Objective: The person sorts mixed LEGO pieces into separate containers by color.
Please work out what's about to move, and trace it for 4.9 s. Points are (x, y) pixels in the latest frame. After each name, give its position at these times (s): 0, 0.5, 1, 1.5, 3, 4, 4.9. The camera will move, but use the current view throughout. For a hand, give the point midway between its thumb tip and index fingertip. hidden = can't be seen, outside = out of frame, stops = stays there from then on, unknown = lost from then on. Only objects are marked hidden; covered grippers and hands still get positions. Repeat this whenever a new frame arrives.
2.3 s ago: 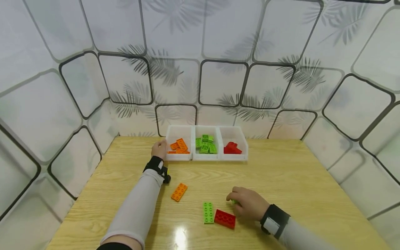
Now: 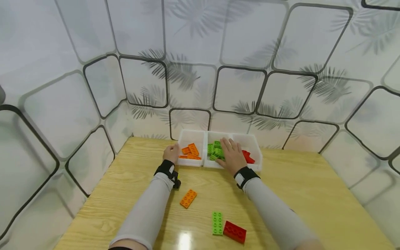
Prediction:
right hand: (217, 150) (194, 178) (184, 201) (186, 198) (195, 167) (185, 148) (197, 173)

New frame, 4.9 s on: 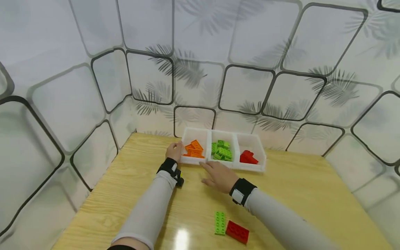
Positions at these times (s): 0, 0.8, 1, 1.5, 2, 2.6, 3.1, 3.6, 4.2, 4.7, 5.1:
green LEGO plate: (220, 223) (217, 217) (216, 214) (221, 208) (228, 196) hidden hidden hidden hidden hidden hidden
right hand: (201, 172) (212, 216) (213, 213) (218, 207) (228, 198) (222, 162) (218, 145) (215, 139) (216, 151) (224, 195) (227, 221)

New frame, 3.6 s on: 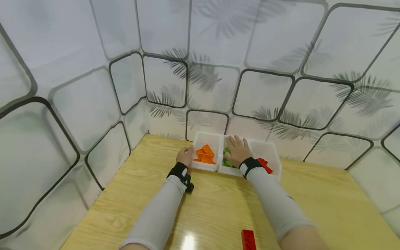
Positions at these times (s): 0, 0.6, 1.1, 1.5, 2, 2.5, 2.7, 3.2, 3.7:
right hand: (227, 145) (228, 157) (235, 205) (237, 232) (247, 238) (251, 242) (253, 235) (258, 204) (254, 150)

